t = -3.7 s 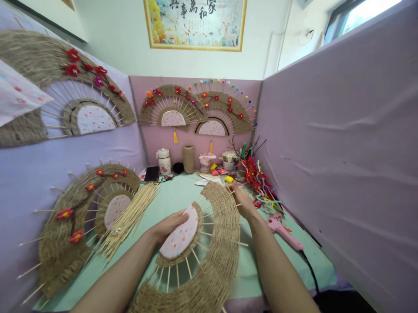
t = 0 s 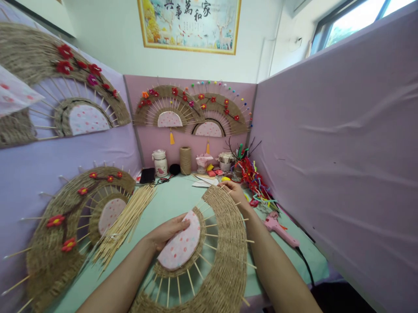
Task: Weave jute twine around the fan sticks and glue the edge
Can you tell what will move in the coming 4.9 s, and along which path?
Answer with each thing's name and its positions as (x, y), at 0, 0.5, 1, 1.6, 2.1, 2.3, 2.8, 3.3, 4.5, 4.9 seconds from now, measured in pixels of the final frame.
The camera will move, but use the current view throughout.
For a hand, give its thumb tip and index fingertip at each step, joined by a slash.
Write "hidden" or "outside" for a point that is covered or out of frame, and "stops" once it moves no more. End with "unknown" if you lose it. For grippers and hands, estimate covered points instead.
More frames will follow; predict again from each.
woven jute fan without flowers: (225, 261) (230, 264) (231, 265) (223, 260) (222, 266) (224, 266) (224, 266) (224, 266) (216, 264) (216, 262)
jute twine strand: (221, 185) (221, 184) (221, 184) hidden hidden hidden hidden hidden (217, 186) (213, 190)
left hand: (191, 222)/(197, 217) (195, 225)/(201, 223) (196, 226)/(202, 222) (192, 219)/(195, 217) (194, 211)/(194, 216) (202, 188)/(199, 194) (215, 187)/(211, 190) (209, 183)/(208, 189) (185, 221)/(189, 206) (184, 220)/(188, 206)
right hand: (220, 185)/(218, 187) (222, 184)/(220, 184) (221, 184)/(220, 185) (220, 187)/(217, 190) (216, 190)/(219, 197) (214, 190)/(218, 197) (214, 191)/(217, 197) (214, 189)/(216, 197) (217, 186)/(217, 193) (213, 191)/(215, 192)

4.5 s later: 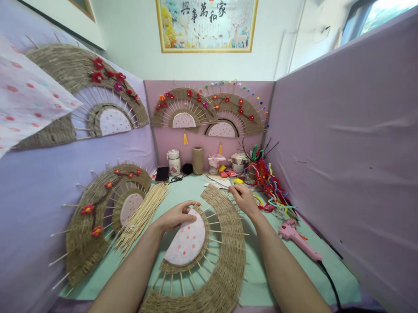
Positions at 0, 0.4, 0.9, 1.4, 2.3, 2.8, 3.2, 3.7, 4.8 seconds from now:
woven jute fan without flowers: (227, 265) (227, 263) (227, 263) (226, 267) (224, 270) (224, 272) (222, 263) (217, 249) (215, 241)
jute twine strand: (230, 187) (225, 191) (224, 194) (220, 196) (220, 197) (220, 196) (221, 192) (222, 192) (225, 190)
left hand: (197, 219)/(201, 205) (196, 218)/(200, 205) (195, 218)/(199, 207) (210, 184)/(207, 190) (207, 185)/(207, 191) (194, 217)/(197, 215) (192, 212)/(193, 211) (189, 202)/(188, 202) (183, 196)/(181, 196)
right hand: (230, 187)/(229, 193) (226, 191)/(227, 193) (223, 192)/(227, 201) (220, 195)/(225, 203) (220, 196)/(226, 205) (220, 194)/(224, 203) (225, 187)/(220, 194) (223, 188)/(217, 195) (227, 186)/(223, 194)

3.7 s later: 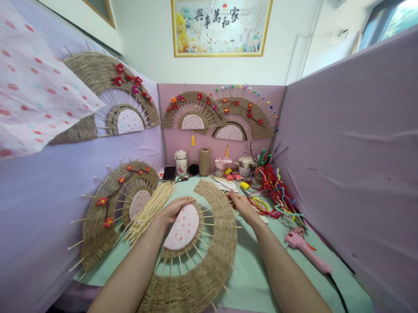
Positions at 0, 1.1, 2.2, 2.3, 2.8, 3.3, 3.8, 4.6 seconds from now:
woven jute fan without flowers: (220, 250) (218, 243) (231, 244) stops
woven jute shoe sole: hidden hidden (92, 289) (92, 289) (118, 250) (129, 243) (134, 239) (155, 246)
jute twine strand: (227, 194) (231, 192) (230, 205) (229, 208) stops
left hand: (195, 202)/(194, 201) (189, 195)/(188, 195) unknown
right hand: (229, 190)/(222, 196) (233, 188)/(229, 196) (228, 206)/(229, 208) (228, 210)/(229, 212) stops

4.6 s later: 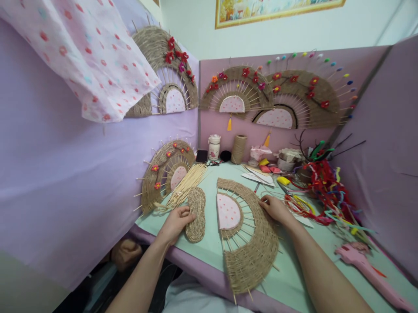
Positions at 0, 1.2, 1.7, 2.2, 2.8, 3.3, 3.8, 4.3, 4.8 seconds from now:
woven jute fan without flowers: (265, 235) (265, 235) (265, 235) (265, 235) (263, 239) (262, 221) (262, 216) (262, 214) (261, 211)
woven jute shoe sole: (195, 215) hidden (136, 262) hidden hidden hidden hidden hidden hidden
jute twine strand: (261, 200) (262, 200) (262, 200) (261, 200) (260, 199) (274, 182) (277, 177) (284, 178) (281, 180)
right hand: (261, 201)/(261, 203) (261, 202)/(261, 203) (261, 202)/(261, 203) (260, 201)/(261, 203) (259, 201)/(259, 202) (275, 182)/(269, 183) (279, 181)/(273, 178) (287, 179)/(285, 178) (285, 179)/(274, 182)

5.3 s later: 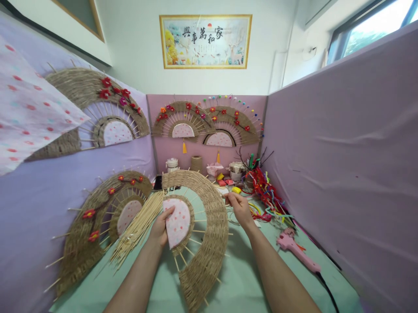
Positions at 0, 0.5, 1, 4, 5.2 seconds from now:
woven jute fan without flowers: (216, 219) (214, 212) (211, 207) hidden (196, 180)
jute twine strand: (226, 196) (225, 197) (223, 197) (226, 217) (222, 222)
right hand: (228, 193)/(223, 198) (226, 196)/(223, 199) (224, 198)/(222, 199) (220, 205)/(217, 207) (225, 220)/(225, 229)

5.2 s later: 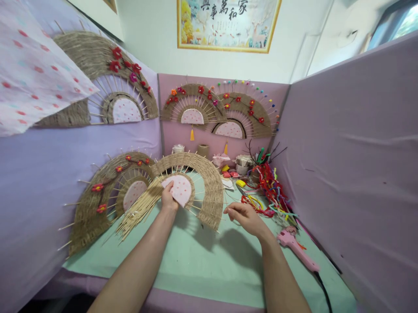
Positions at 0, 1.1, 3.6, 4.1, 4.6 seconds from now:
jute twine strand: (225, 211) (221, 217) (220, 227) (221, 229) (215, 231)
right hand: (228, 209)/(227, 218) (222, 217)/(224, 226) (219, 224)/(217, 227) (220, 222)/(219, 225) (216, 225)/(213, 238)

